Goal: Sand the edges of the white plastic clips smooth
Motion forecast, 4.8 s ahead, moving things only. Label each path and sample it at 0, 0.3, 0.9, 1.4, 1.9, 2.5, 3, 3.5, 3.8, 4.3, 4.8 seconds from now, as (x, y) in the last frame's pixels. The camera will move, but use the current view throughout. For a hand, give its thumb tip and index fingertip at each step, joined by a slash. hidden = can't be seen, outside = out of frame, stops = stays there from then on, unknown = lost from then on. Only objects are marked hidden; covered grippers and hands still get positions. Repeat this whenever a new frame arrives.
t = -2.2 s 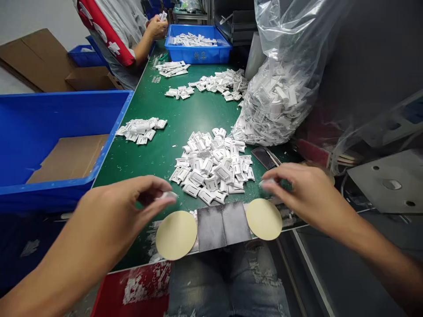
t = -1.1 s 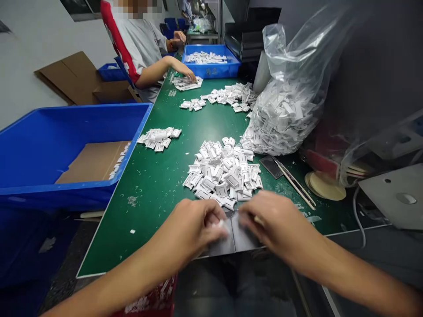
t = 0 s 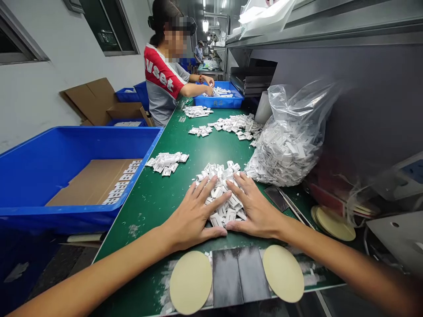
white plastic clip: hidden hidden hidden (154, 183) (137, 182) (184, 278) (194, 281) (195, 260) (156, 312) (188, 279) (199, 258)
white plastic clip: hidden hidden hidden (165, 178) (167, 169) (277, 268) (280, 267) (278, 253) (316, 284) (288, 270) (276, 251)
pile of white plastic clips: (222, 192) (215, 186) (216, 189) stops
right hand: (227, 226)/(227, 182) (219, 210)/(220, 170) (194, 161)/(195, 157) (167, 181)/(168, 173) (164, 173)/(167, 171) (288, 267)/(277, 261) (294, 271)/(286, 270) (301, 279)/(290, 277) (323, 301)/(309, 274) (302, 274)/(288, 263) (298, 276)/(288, 271)

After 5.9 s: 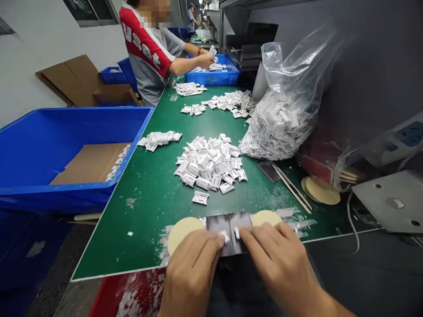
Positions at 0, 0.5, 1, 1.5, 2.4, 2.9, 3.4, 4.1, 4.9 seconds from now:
white plastic clip: (225, 237) (224, 239) (223, 236) (222, 232) (195, 240) (188, 274) (185, 253) (182, 230) (183, 245)
white plastic clip: (237, 233) (238, 239) (238, 235) (239, 231) (271, 230) (280, 271) (301, 240) (276, 222) (279, 219)
left hand: (217, 236)/(226, 234) (217, 235)/(227, 232) (203, 254)/(221, 252) (212, 235)/(221, 233) (190, 239)/(194, 234) (187, 264)/(189, 260) unknown
right hand: (248, 228)/(240, 224) (246, 227)/(238, 222) (264, 250)/(247, 242) (253, 229)/(240, 226) (279, 221)/(269, 218) (294, 260)/(280, 251) (307, 244)/(295, 230) (273, 204)/(267, 203) (276, 209)/(271, 208)

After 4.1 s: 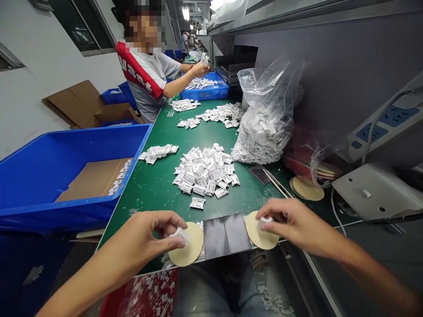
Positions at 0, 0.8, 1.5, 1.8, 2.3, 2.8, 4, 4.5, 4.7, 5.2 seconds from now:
white plastic clip: (180, 236) (182, 250) (211, 207) (215, 229) hidden hidden hidden hidden hidden hidden
white plastic clip: (266, 222) (269, 219) (234, 211) (233, 221) hidden hidden hidden hidden hidden hidden
white plastic clip: hidden hidden hidden hidden hidden hidden (107, 253) (127, 263) (181, 240) (176, 244)
white plastic clip: hidden hidden hidden hidden hidden hidden (159, 147) (209, 185) (203, 245) (208, 243)
pile of white plastic clips: (206, 171) (206, 171) (206, 171) (206, 171) (206, 171) (195, 170) (205, 171) stops
left hand: (186, 226)/(183, 223) (183, 239)/(182, 239) (213, 218)/(211, 220) (218, 251)/(218, 243) (203, 200)/(204, 194) (184, 181)/(180, 161) (97, 258)/(116, 240) (122, 265)/(134, 251) (172, 244)/(178, 235) (173, 250)/(175, 239)
right hand: (262, 206)/(258, 205) (265, 210)/(262, 210) (237, 215)/(233, 218) (234, 239)/(232, 238) (217, 203)/(213, 199) (210, 188)/(203, 165) (161, 148)/(160, 141) (209, 186)/(200, 185) (211, 211)/(209, 203) (213, 236)/(204, 231)

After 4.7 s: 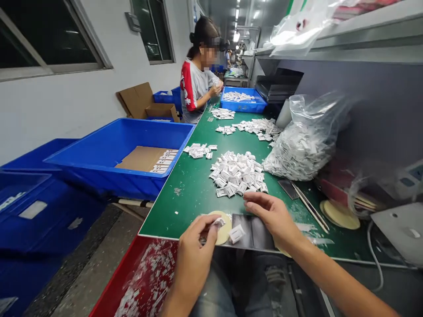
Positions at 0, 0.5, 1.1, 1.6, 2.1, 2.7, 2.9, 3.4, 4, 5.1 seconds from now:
white plastic clip: (218, 223) (213, 225) (214, 225) (223, 217) (221, 225) (223, 215) (221, 235) (220, 235) (226, 219) (218, 240)
white plastic clip: (237, 233) (240, 234) (244, 234) (284, 225) (287, 234) (284, 228) (290, 250) (289, 249) (287, 231) (290, 249)
left hand: (212, 223)/(215, 219) (211, 229)/(211, 221) (211, 229)/(216, 224) (217, 227)/(219, 228) (219, 229)/(220, 226) (219, 230)/(221, 227) (219, 230)/(222, 227) (219, 228)/(223, 225) (220, 221)/(222, 219) (216, 234)/(221, 228)
right hand: (248, 206)/(245, 201) (245, 229)/(237, 222) (253, 231)/(246, 236) (295, 237)/(289, 235) (296, 240)/(288, 237) (297, 243)/(289, 240) (296, 240)/(288, 237) (295, 234)/(288, 233) (298, 235)/(292, 232) (299, 238)/(290, 233)

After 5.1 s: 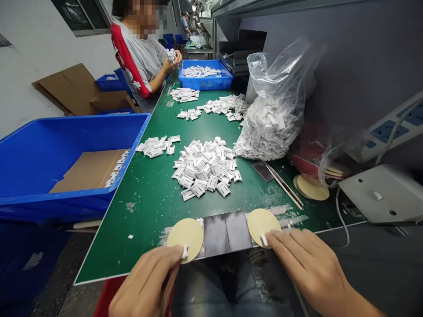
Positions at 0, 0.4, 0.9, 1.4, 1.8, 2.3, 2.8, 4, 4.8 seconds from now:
white plastic clip: (184, 253) (190, 220) (220, 240) (221, 228) (222, 219) (208, 296) (147, 262) (181, 227) (172, 206)
white plastic clip: (264, 240) (257, 210) (233, 241) (232, 230) (232, 223) (243, 285) (281, 221) (264, 217) (270, 197)
left hand: (182, 246)/(186, 237) (182, 240)/(185, 237) (216, 229)/(223, 228) (203, 243)/(215, 242) (212, 232)/(219, 228) (200, 280)/(204, 284) (152, 253)/(152, 237) (182, 213)/(179, 215) (176, 217)/(174, 215)
right hand: (272, 224)/(263, 220) (272, 224)/(264, 220) (241, 221)/(232, 221) (253, 232)/(241, 230) (246, 225)/(234, 223) (263, 268)/(247, 260) (287, 226)/(278, 213) (267, 202)/(263, 202) (273, 200)/(269, 200)

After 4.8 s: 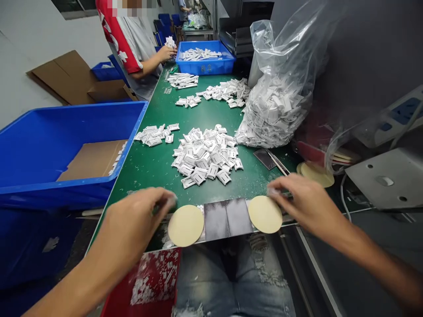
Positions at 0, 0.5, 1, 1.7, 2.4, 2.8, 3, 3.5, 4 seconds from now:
white plastic clip: (172, 200) (175, 217) (207, 176) hidden hidden hidden hidden hidden hidden
white plastic clip: (272, 191) (275, 196) (218, 172) hidden hidden hidden hidden hidden hidden
white plastic clip: hidden hidden hidden (147, 164) (131, 249) (162, 246) (181, 233) (186, 232) (186, 241)
white plastic clip: hidden hidden hidden hidden (246, 188) (277, 207) (267, 212) (267, 223) (267, 231)
left hand: (177, 210)/(174, 209) (185, 225)/(182, 227) (208, 175)/(207, 173) (145, 163)/(152, 154) (128, 245)/(138, 227) (163, 247)/(166, 234) (176, 239)/(180, 231) (183, 229)/(185, 226) (184, 231)/(188, 227)
right hand: (275, 194)/(271, 195) (271, 205)/(269, 205) (218, 170)/(215, 170) (167, 132)/(169, 127) (243, 177)/(233, 174) (274, 205)/(264, 193) (274, 214)/(262, 211) (276, 216)/(269, 217) (275, 214)/(266, 213)

